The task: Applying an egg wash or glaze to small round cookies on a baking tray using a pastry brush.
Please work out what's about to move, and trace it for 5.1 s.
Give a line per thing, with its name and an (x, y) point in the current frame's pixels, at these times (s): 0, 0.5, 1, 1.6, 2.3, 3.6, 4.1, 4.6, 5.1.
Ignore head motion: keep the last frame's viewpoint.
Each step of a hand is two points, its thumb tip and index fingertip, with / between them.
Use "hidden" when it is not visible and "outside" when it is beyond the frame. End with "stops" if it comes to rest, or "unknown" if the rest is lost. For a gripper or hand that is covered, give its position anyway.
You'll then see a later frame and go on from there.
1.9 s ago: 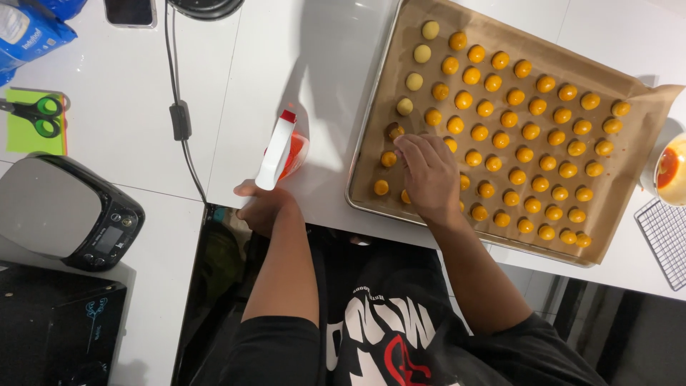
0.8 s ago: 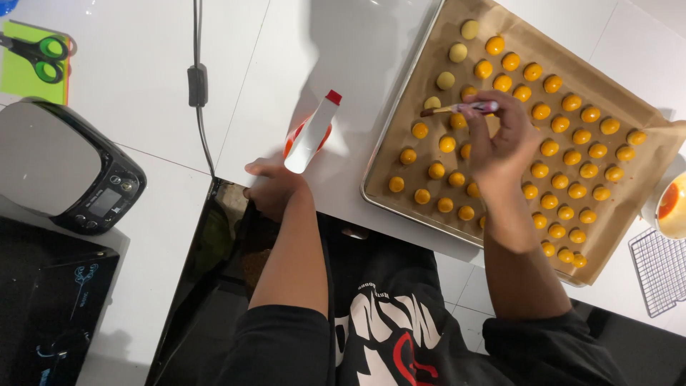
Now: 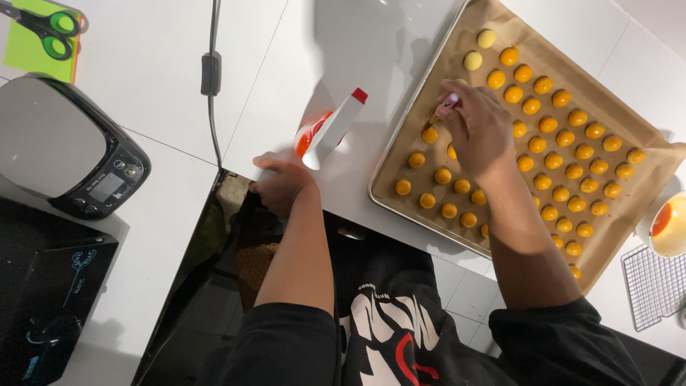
small pastry brush with pink handle: (446, 107) (429, 131) (428, 144) (462, 125) outside outside outside outside (538, 144)
left hand: (256, 159)/(264, 182) (258, 160)/(262, 182) (258, 160)/(262, 182) (256, 161)/(267, 183) (279, 154)/(253, 172) unknown
right hand: (437, 107)/(444, 86) (425, 131)/(418, 121) (427, 143)/(419, 138) (469, 120)/(477, 108) (652, 204)/(666, 204) outside outside outside (547, 149)/(558, 144)

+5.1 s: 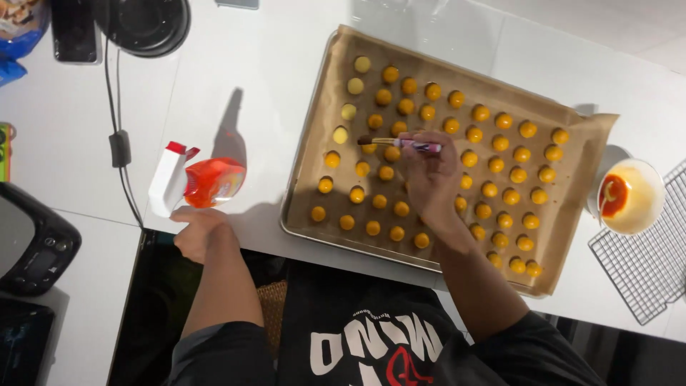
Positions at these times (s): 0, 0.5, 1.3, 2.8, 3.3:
small pastry brush with pink handle: (399, 143) (360, 148) (347, 131) (335, 107) (360, 105)
right hand: (407, 145)/(417, 138) (361, 151)/(365, 145) (348, 135)/(349, 131) (338, 103)/(336, 75) (363, 101)/(371, 92)

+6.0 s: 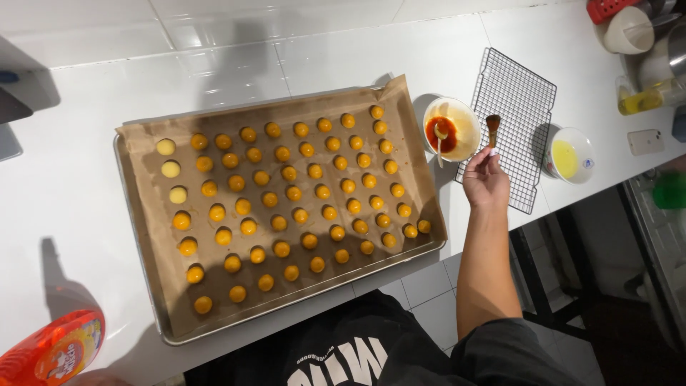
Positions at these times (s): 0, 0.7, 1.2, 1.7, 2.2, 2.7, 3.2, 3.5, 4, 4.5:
small pastry brush with pink handle: (493, 139) (187, 205) (193, 215) (181, 207) (174, 207) (142, 198) (143, 190) (148, 185) (140, 201) (142, 230)
right hand: (496, 156)/(489, 150) (195, 210)/(190, 205) (201, 221)/(199, 216) (186, 211)/(186, 204) (178, 216)/(178, 208) (146, 190)/(108, 178) (156, 179)/(117, 170) (150, 179)/(131, 165) (139, 204)/(121, 191) (157, 240)/(153, 233)

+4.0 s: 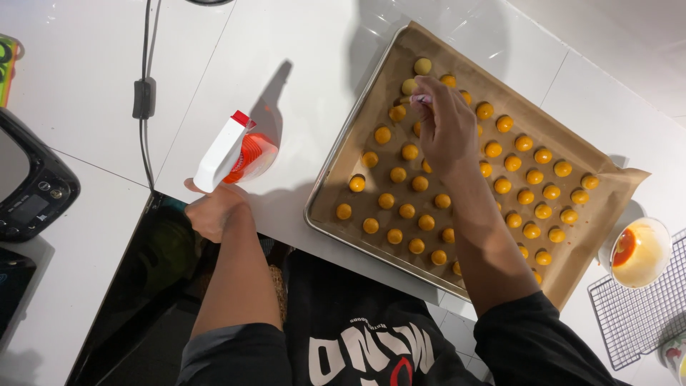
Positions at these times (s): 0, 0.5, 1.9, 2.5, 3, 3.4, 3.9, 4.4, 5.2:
small pastry brush with pink handle: (416, 100) (394, 122) (489, 140) (646, 278) (657, 294) (649, 298) (534, 141) (442, 91) (418, 87)
left hand: (186, 179)/(211, 200) (187, 178)/(212, 200) (191, 189)/(212, 204) (175, 189)/(188, 208) unknown
right hand: (411, 101)/(415, 80) (399, 140)/(395, 131) (508, 148)/(513, 147) (659, 286)/(661, 284) (672, 302)/(673, 301) (653, 325)/(644, 315) (552, 150)/(555, 148) (451, 93)/(451, 89) (422, 97)/(419, 91)

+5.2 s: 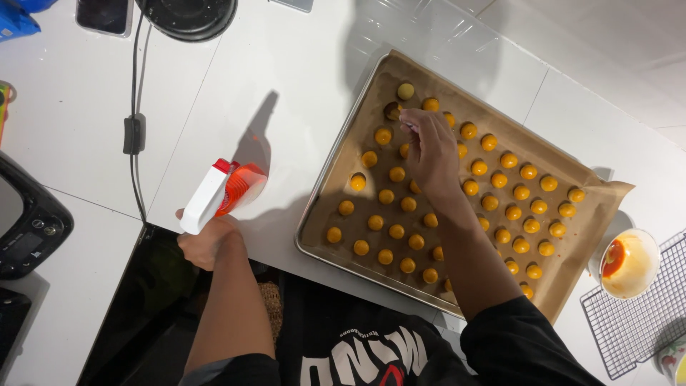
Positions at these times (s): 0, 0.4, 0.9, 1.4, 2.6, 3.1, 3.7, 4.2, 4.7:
small pastry brush with pink handle: (401, 114) (404, 122) (424, 123) (433, 115) (390, 111) (395, 124) (428, 113) (431, 102) (482, 136)
left hand: (205, 223)/(210, 229) (207, 221)/(208, 227) (210, 221)/(209, 228) (209, 224)/(208, 229) (180, 211)/(207, 230) (179, 211)/(204, 229) (194, 215)/(206, 228) (178, 213)/(203, 232) (194, 223)/(203, 232)
right hand: (405, 123)/(402, 118) (415, 134)/(409, 130) (441, 129)/(434, 124) (449, 122)/(450, 116) (395, 113)/(393, 104) (410, 139)/(399, 134) (443, 116)/(439, 108) (442, 97)/(443, 87) (503, 134)/(519, 129)

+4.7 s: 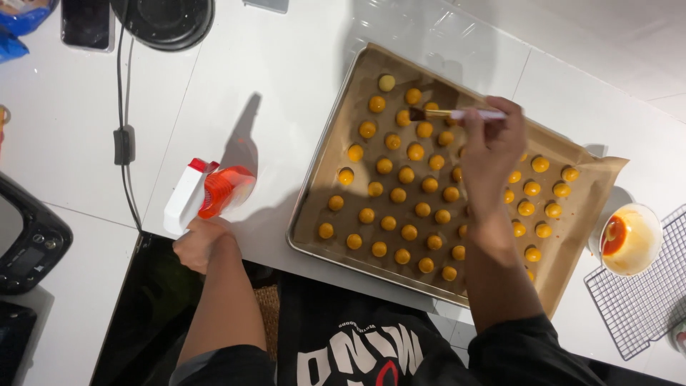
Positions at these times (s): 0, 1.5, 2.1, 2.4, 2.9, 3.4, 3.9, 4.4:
small pastry brush with pink handle: (457, 114) (639, 278) (634, 275) (673, 230) (410, 80) (411, 99) (388, 93) (400, 102)
left hand: (186, 224)/(197, 233) (191, 235)/(175, 221) (201, 237)/(188, 208) (176, 208)/(181, 230) (165, 220)/(189, 240) unknown
right hand: (477, 110)/(492, 103) (653, 305)/(647, 306) (628, 302)/(626, 294) (671, 250)/(665, 254) (422, 89)/(421, 81) (425, 104)/(427, 100) (411, 100)/(413, 96) (420, 115)/(423, 111)

